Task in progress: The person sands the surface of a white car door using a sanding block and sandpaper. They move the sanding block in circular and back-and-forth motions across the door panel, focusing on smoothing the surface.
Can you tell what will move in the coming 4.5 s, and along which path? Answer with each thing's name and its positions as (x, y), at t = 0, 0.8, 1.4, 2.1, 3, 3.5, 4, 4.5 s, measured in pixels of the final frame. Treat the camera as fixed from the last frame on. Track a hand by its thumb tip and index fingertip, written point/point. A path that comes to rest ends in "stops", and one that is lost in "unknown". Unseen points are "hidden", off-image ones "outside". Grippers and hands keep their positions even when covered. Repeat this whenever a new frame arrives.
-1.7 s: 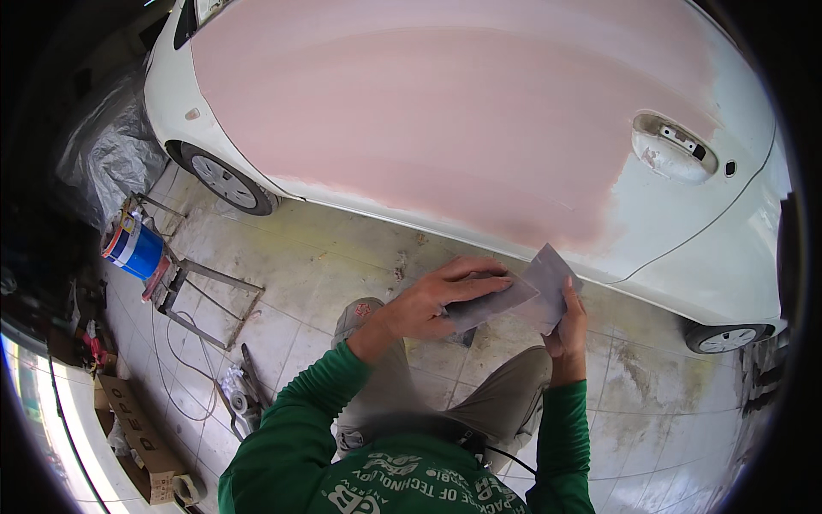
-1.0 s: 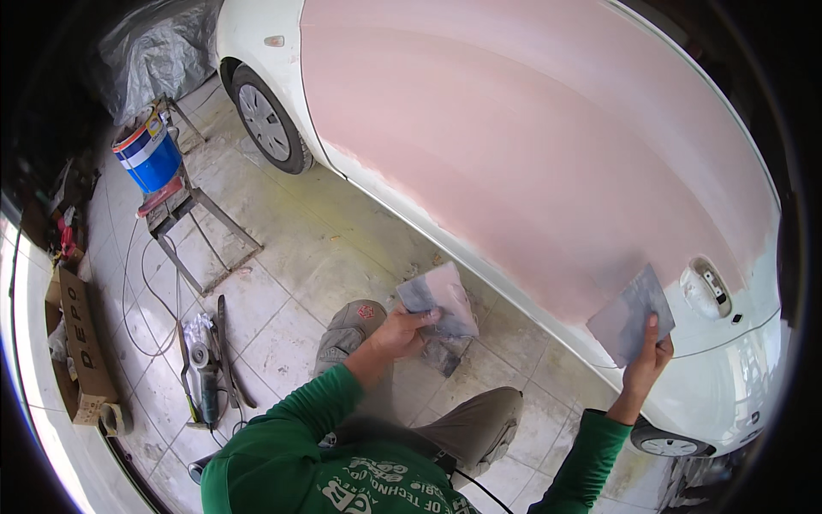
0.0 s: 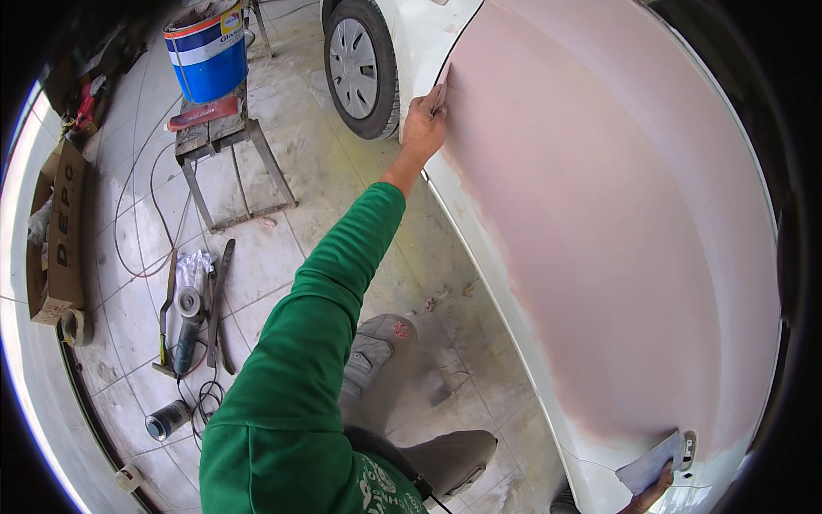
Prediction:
small gray metal putty spreader: (441, 93) (543, 235) (605, 412) (424, 155) (535, 198) (619, 398) (613, 458) (532, 445)
wide gray metal putty spreader: (650, 464) (642, 463) (649, 457) (643, 454) (648, 462) (651, 462) (619, 500) (566, 483)
left hand: (440, 104)/(434, 92) (525, 261)/(544, 216) (588, 421)/(613, 402) (436, 178)/(436, 165) (534, 221)/(539, 184) (602, 409)/(629, 389) (595, 466)/(624, 450) (526, 445)/(550, 443)
right hand: (671, 463)/(667, 455) (664, 467)/(661, 459) (670, 459)/(665, 455) (667, 461)/(663, 451) (670, 468)/(668, 456) (675, 463)/(666, 456) (631, 512)/(633, 494) (582, 483)/(580, 466)

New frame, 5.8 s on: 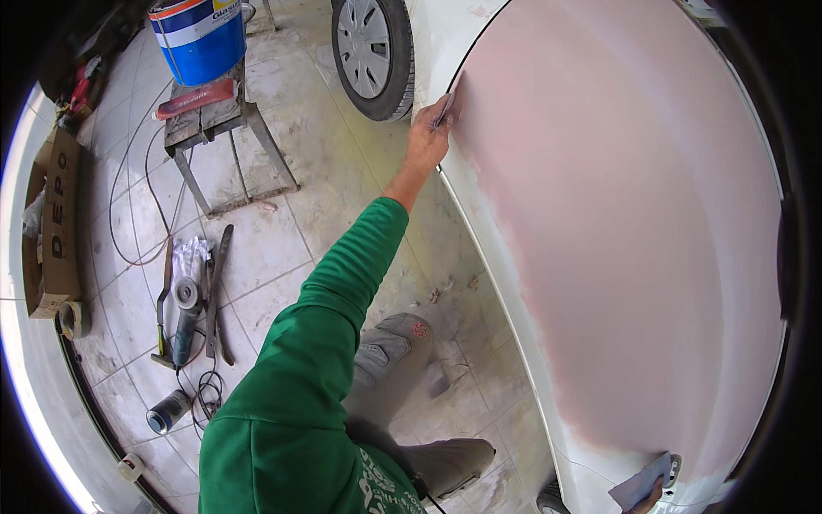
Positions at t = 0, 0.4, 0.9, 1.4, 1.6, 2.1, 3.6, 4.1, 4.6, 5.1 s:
small gray metal putty spreader: (448, 103) (449, 106) (544, 272) (579, 390) (584, 417) (566, 435) (551, 316) (575, 416) (552, 435) (530, 476)
wide gray metal putty spreader: (641, 483) (635, 490) (626, 490) (623, 485) (623, 483) (623, 480) (620, 481) (621, 483) (587, 492) (535, 438)
left hand: (451, 125)/(451, 102) (450, 134)/(451, 101) (528, 296)/(545, 257) (565, 404)/(582, 378) (570, 431)/(586, 406) (555, 445)/(576, 427) (537, 332)/(554, 303) (562, 425)/(580, 406) (542, 452)/(560, 429) (513, 492)/(548, 464)
right hand: (662, 469)/(658, 463) (656, 479)/(652, 475) (647, 490)/(647, 483) (642, 487)/(638, 485) (639, 484)/(631, 487) (641, 482)/(639, 478) (639, 485)/(640, 481) (638, 482)/(634, 485) (603, 502)/(602, 487) (540, 451)/(533, 430)

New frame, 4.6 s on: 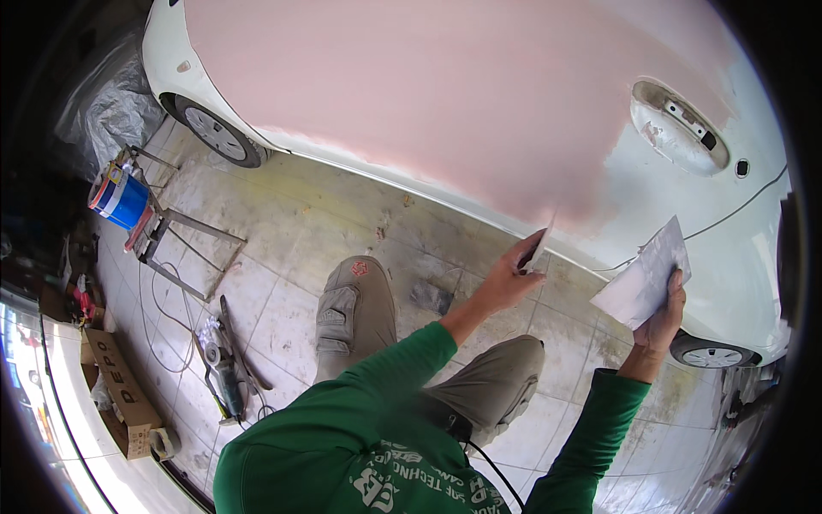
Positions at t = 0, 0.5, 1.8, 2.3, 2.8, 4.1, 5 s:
small gray metal putty spreader: (537, 247) (455, 285) (414, 272) (271, 151) (265, 146) (253, 132) (295, 151)
wide gray metal putty spreader: (645, 276) (493, 258) (462, 235) (675, 189) (680, 215) (688, 213) (689, 218)
left hand: (542, 273)/(543, 235) (446, 319)/(472, 258) (413, 302)/(430, 265) (256, 149)/(270, 143) (253, 137)/(266, 137) (242, 126)/(256, 126) (292, 155)/(299, 152)
right hand: (678, 272)/(660, 255) (510, 267)/(486, 253) (475, 243)/(476, 234) (682, 185)/(685, 157) (684, 211)/(689, 177) (689, 204)/(696, 176) (695, 210)/(700, 194)

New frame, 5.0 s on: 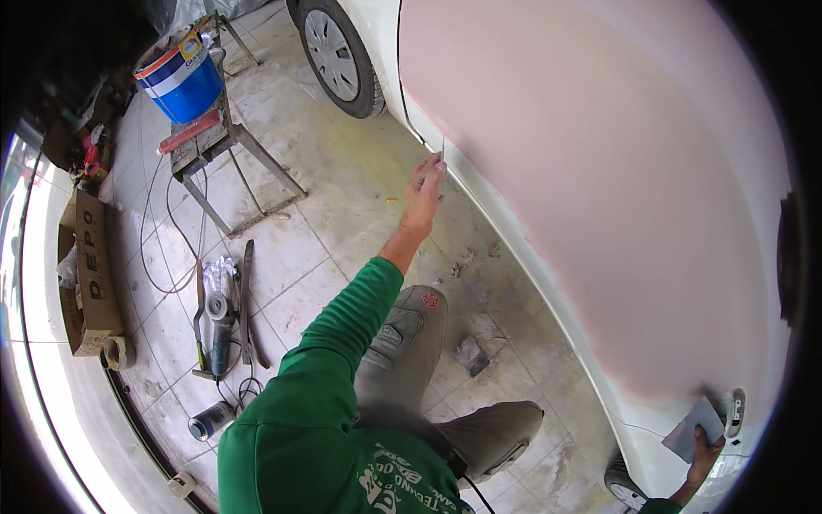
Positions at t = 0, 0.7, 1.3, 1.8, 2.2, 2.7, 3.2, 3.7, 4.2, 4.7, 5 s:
small gray metal putty spreader: (441, 157) (462, 152) (588, 331) (540, 304) (381, 116) (465, 156) (604, 349) (609, 398) (523, 378) (391, 141) (408, 92)
wide gray metal putty spreader: (694, 429) (694, 426) (692, 424) (694, 425) (698, 422) (697, 425) (691, 424) (673, 443) (640, 420) (704, 417) (703, 430)
left hand: (440, 164)/(439, 156) (467, 159)/(462, 149) (601, 344)/(591, 317) (542, 307)/(544, 301) (388, 121)/(385, 116) (475, 175)/(465, 144) (595, 365)/(613, 338) (597, 408)/(620, 386) (518, 388)/(529, 363) (379, 128)/(387, 126) (417, 100)/(412, 98)
right hand: (700, 431)/(709, 418) (702, 429)/(711, 417) (694, 425)/(702, 413) (702, 428)/(710, 416) (710, 425)/(718, 413) (706, 429)/(716, 417) (694, 422)/(700, 413) (675, 445)/(677, 434) (651, 428)/(659, 408) (716, 421)/(720, 408) (715, 432)/(720, 418)

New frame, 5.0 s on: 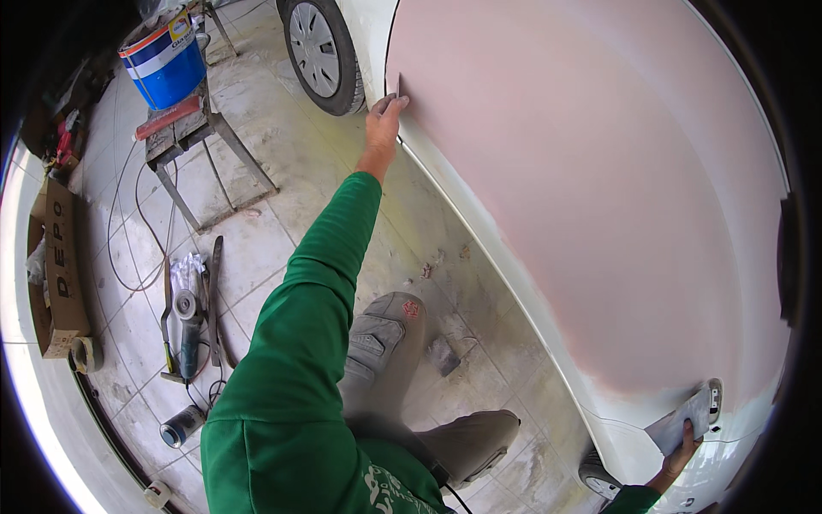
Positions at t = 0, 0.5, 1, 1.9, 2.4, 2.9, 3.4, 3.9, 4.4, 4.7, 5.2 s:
small gray metal putty spreader: (396, 93) (501, 253) (559, 347) (380, 192) (470, 280) (520, 402) (550, 397) (593, 391) (672, 375) (654, 382) (653, 385)
wide gray metal putty spreader: (678, 423) (671, 424) (668, 418) (668, 421) (642, 431) (588, 418) (579, 452) (675, 448) (681, 424) stops
left hand: (404, 101)/(399, 99) (512, 272)/(503, 239) (564, 364)/(568, 335) (362, 176)/(379, 173) (462, 286)/(474, 276) (500, 408)/(529, 409) (530, 398)/(571, 394) (572, 406)/(601, 383) (651, 379)/(679, 383) (634, 388)/(657, 390) (636, 392)/(655, 394)
right hand: (691, 424)/(694, 412) (683, 426)/(689, 415) (673, 420)/(681, 402) (677, 423)/(684, 407) (647, 430)/(647, 418) (601, 425)/(597, 409) (597, 457)/(591, 437) (685, 445)/(682, 437) (691, 419)/(688, 416) stops

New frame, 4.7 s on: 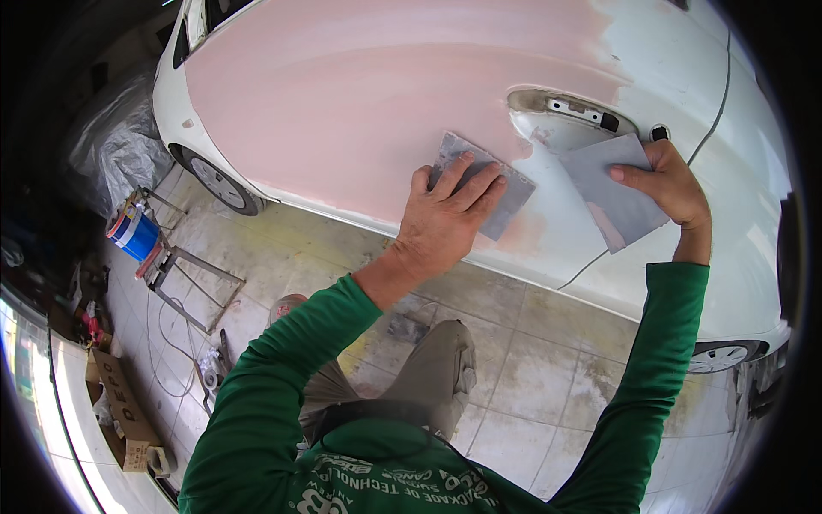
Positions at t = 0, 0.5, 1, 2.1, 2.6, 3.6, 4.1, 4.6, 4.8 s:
small gray metal putty spreader: (483, 184) (487, 186) (474, 188) (473, 207) (485, 200) (498, 172) (470, 140) (471, 188) (440, 139)
left hand: (468, 209)/(499, 186) (477, 210)/(504, 192) (469, 214)/(493, 196) (473, 227)/(492, 212) (477, 220)/(499, 205) (485, 202)/(509, 181) (456, 181)/(488, 134) (458, 208)/(486, 179) (434, 177)/(459, 126)

